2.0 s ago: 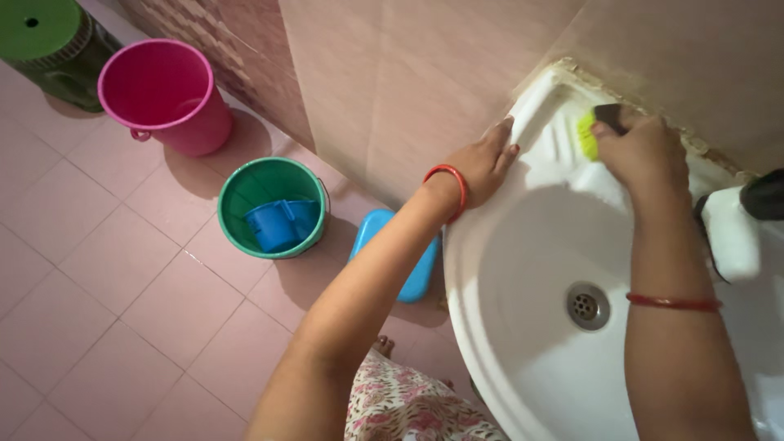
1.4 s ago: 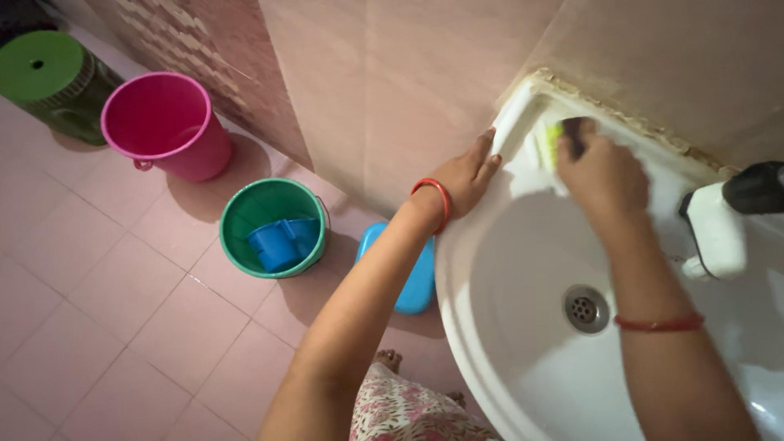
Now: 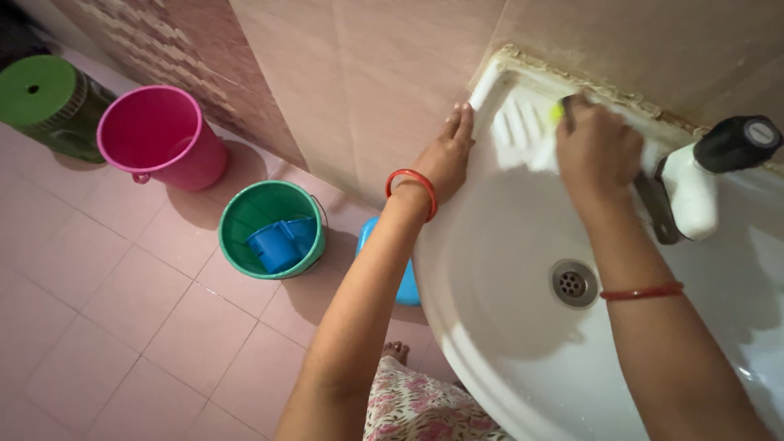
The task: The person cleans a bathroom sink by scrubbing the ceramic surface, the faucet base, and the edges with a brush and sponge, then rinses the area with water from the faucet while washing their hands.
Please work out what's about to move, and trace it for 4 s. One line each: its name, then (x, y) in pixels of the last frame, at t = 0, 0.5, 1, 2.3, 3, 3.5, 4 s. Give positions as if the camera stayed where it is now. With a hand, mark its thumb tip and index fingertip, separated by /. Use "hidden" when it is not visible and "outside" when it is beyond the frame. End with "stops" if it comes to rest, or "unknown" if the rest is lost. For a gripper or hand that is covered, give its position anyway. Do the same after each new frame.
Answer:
dark scrub brush with yellow bristles: (615, 159) (586, 150) (600, 128) (587, 160) (605, 131) (582, 130) (580, 126)
right hand: (557, 120)/(570, 98) (518, 125)/(520, 104) (523, 101)/(528, 80) (514, 133)/(522, 102) (535, 101)/(543, 69) (505, 113)/(507, 86) (501, 123)/(499, 99)

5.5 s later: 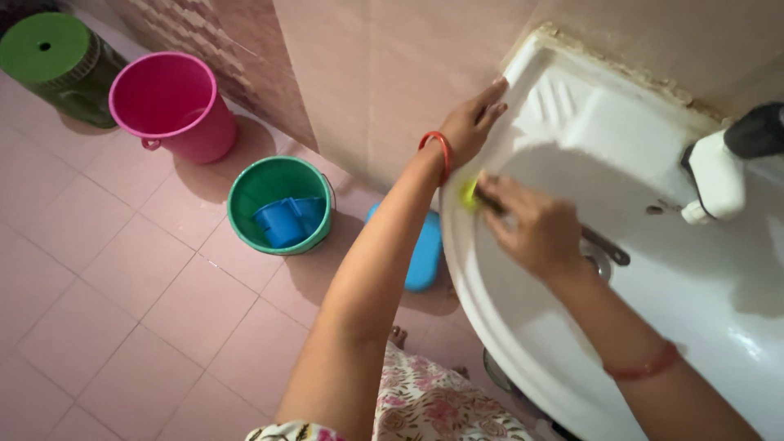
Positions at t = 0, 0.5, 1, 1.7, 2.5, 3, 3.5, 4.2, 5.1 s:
dark scrub brush with yellow bristles: (549, 220) (542, 229) (547, 230) (550, 266) (546, 249) (588, 160) (544, 238) (590, 341) (567, 297)
left hand: (501, 108)/(503, 83) (499, 117)/(498, 82) (499, 118)/(499, 83) (498, 114)/(499, 80) (495, 107)/(496, 81) (493, 109)/(499, 87) (504, 118)/(497, 80) (490, 122)/(484, 79) (485, 116)/(482, 77)
right hand: (484, 212)/(482, 179) (480, 220)/(477, 188) (477, 223)/(473, 192) (482, 269)/(474, 239) (480, 234)/(474, 203) (515, 132)/(522, 109) (473, 230)/(470, 204) (510, 331)/(505, 300) (486, 295)/(478, 265)

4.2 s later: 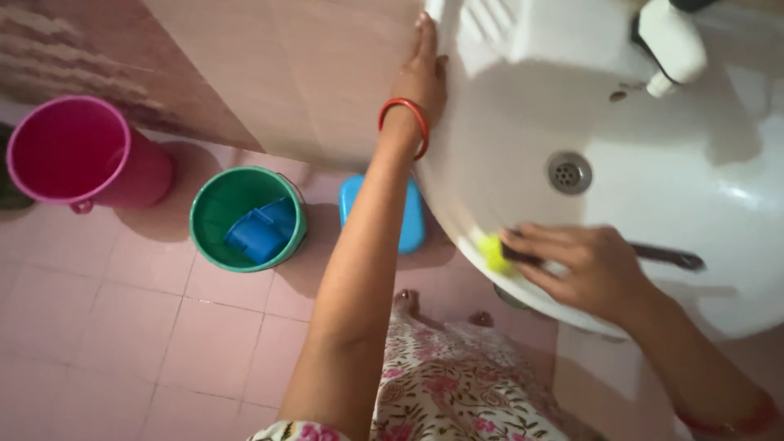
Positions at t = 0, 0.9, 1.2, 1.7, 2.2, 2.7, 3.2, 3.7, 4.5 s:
dark scrub brush with yellow bristles: (598, 251) (565, 216) (551, 201) (576, 211) (611, 237) (582, 222) (590, 226) (618, 239) (683, 260)
left hand: (438, 63)/(420, 18) (432, 57)/(417, 16) (433, 51)/(421, 9) (432, 47)/(420, 8) (426, 37)/(424, 22) (419, 42)/(413, 15) (420, 43)/(416, 33) (421, 43)/(416, 42) (413, 47)/(409, 31)
right hand: (517, 266)/(505, 237) (486, 238)/(469, 211) (472, 214)/(461, 186) (494, 234)/(475, 205) (522, 262)/(507, 235) (510, 250)/(491, 224) (515, 262)/(494, 238) (541, 281)/(515, 258) (585, 294)/(565, 266)

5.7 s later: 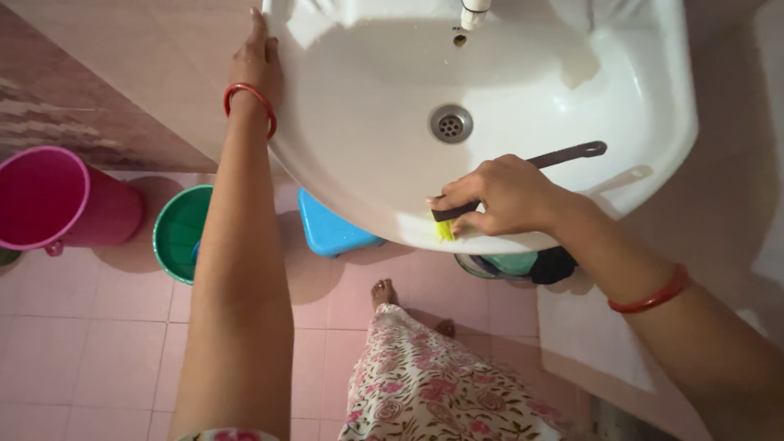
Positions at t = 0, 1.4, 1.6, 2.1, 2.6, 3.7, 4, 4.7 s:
dark scrub brush with yellow bristles: (519, 175) (436, 138) (424, 184) (454, 175) (488, 177) (513, 185) (566, 165) (540, 176)
left hand: (270, 41)/(252, 6) (436, 241)/(445, 161) (432, 237)/(435, 189) (478, 218)/(503, 196) (544, 215)/(539, 191) (557, 208)/(545, 191) (608, 186)/(589, 168) (588, 194)/(582, 177)
right hand: (463, 235)/(442, 212) (693, 133)/(678, 152) (689, 136)/(674, 151) (681, 135)/(662, 155) (678, 139)/(664, 154) (692, 132)/(678, 151) (704, 144)/(686, 158) (709, 141)/(661, 156)

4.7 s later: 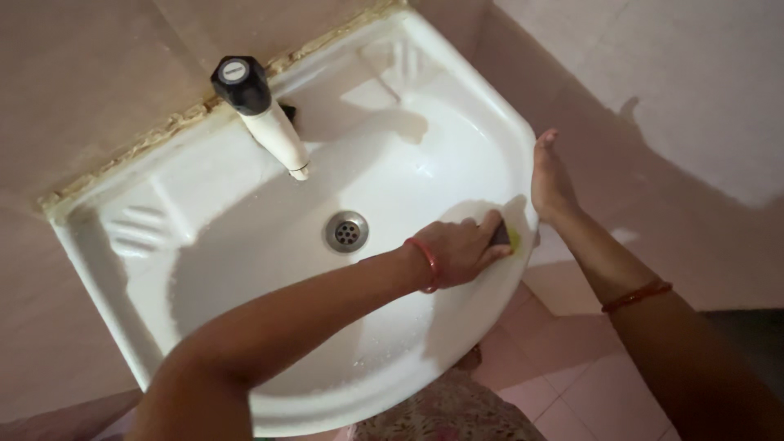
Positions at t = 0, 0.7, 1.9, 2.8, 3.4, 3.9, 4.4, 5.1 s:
dark scrub brush with yellow bristles: (463, 245) (448, 211) (469, 204) (421, 148) (396, 124) (367, 91) (341, 67) (376, 88)
left hand: (508, 240)/(491, 220) (509, 205)/(488, 180) (509, 198)/(511, 181) (470, 110)/(462, 90) (457, 105)/(435, 81) (425, 55)/(402, 46) (402, 51)/(400, 25) (445, 84)/(428, 61)
right hand: (550, 134)/(525, 147) (535, 121)/(529, 141) (550, 111)/(533, 135) (516, 127)/(526, 123) (483, 151)/(510, 105) (477, 152)/(511, 107) stops

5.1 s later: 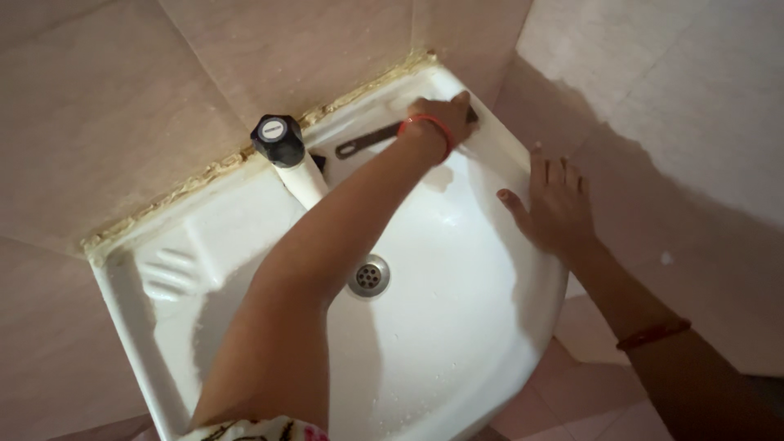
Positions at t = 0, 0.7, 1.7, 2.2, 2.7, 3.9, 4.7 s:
dark scrub brush with yellow bristles: (404, 129) (354, 134) (352, 179) (355, 166) (366, 134) (400, 131) (389, 140)
left hand: (472, 126)/(455, 104) (396, 129)/(411, 112) (390, 177)/(396, 154) (391, 159)/(393, 139) (418, 111)/(414, 102) (464, 117)/(447, 97) (426, 128)/(429, 107)
right hand: (500, 194)/(540, 149) (501, 197)/(542, 152) (504, 200)/(543, 155) (503, 201)/(544, 155) (502, 199)/(541, 157) (494, 201)/(534, 153) (482, 206)/(496, 146)

